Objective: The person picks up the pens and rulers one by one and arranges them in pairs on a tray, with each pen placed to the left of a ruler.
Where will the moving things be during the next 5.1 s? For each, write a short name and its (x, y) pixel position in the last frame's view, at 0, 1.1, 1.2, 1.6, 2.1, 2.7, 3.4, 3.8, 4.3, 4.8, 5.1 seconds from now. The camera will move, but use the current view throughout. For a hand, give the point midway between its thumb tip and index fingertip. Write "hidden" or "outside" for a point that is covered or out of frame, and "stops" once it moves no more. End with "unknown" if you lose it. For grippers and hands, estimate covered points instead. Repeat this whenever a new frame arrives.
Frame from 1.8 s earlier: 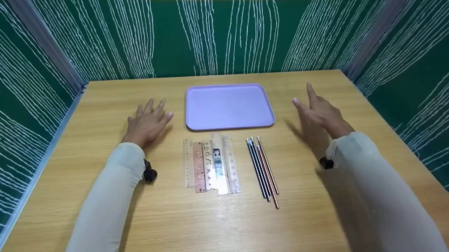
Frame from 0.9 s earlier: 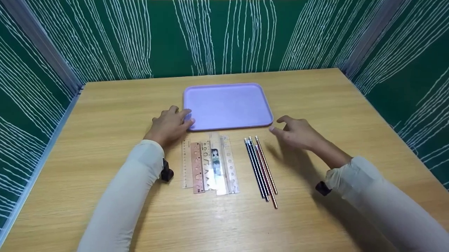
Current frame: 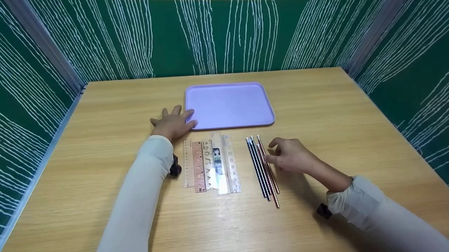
red striped pencil: (268, 165) (270, 163) (270, 163) (270, 163) (271, 162) (269, 156) (240, 127) (222, 117) (207, 103) (201, 106) (199, 108)
right hand: (275, 152) (277, 160) (277, 160) (277, 161) (276, 159) (277, 152) (247, 124) (230, 113) (216, 99) (211, 103) (209, 107)

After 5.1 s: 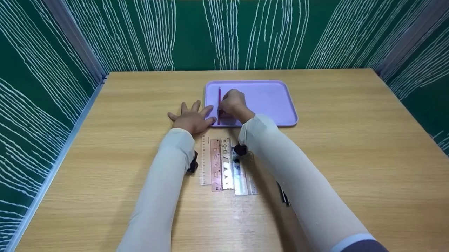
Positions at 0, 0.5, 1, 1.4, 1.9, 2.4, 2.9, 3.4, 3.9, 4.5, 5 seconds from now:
clear ruler with stencil holes: (249, 168) (249, 168) (249, 168) (249, 168) (249, 168) (251, 165) (251, 164) (252, 163) (251, 160) (255, 152) (254, 149)
right hand: (229, 105) (229, 104) (246, 107) (254, 123) (256, 138) (257, 147) (257, 147) (258, 146) (258, 140) (262, 133) (262, 131)

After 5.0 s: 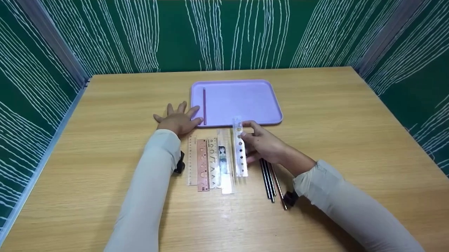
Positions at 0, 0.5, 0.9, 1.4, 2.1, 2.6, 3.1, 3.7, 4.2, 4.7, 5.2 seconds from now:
clear ruler with stencil holes: (239, 146) (237, 146) (233, 136) (226, 115) (218, 100) (215, 99) (214, 103) stops
right hand: (248, 129) (245, 134) (243, 124) (237, 104) (230, 90) (226, 91) (224, 99) (223, 104) (228, 98) (245, 101) (261, 123)

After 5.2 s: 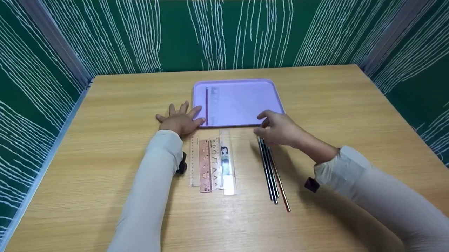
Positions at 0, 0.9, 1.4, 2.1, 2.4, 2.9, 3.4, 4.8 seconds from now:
red striped pencil: (278, 178) (278, 178) (278, 178) (279, 178) (278, 179) (279, 179) (278, 179) (274, 165)
right hand: (264, 124) (278, 150) (282, 158) (282, 161) (282, 162) (283, 163) (282, 163) (278, 149)

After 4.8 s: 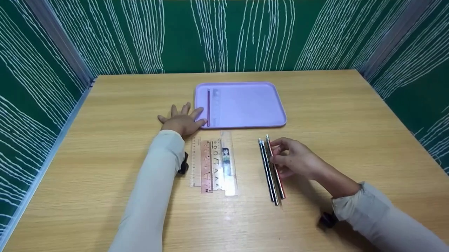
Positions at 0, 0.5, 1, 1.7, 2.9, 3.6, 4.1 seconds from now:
red striped pencil: (276, 167) (261, 149) (243, 131) (230, 108) (225, 106) stops
right hand: (279, 151) (266, 136) (249, 118) (237, 97) (234, 99) (232, 101) (239, 100)

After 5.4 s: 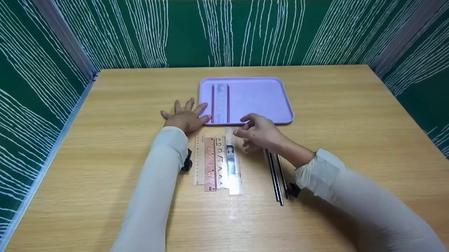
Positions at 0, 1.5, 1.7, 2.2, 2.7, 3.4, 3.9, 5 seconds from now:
clear ruler with cartoon picture: (232, 160) (233, 162) (234, 163) (236, 164) (237, 153) (240, 130) (241, 115) (237, 97)
right hand: (245, 126) (241, 141) (242, 143) (246, 141) (247, 134) (251, 109) (252, 97) (250, 80)

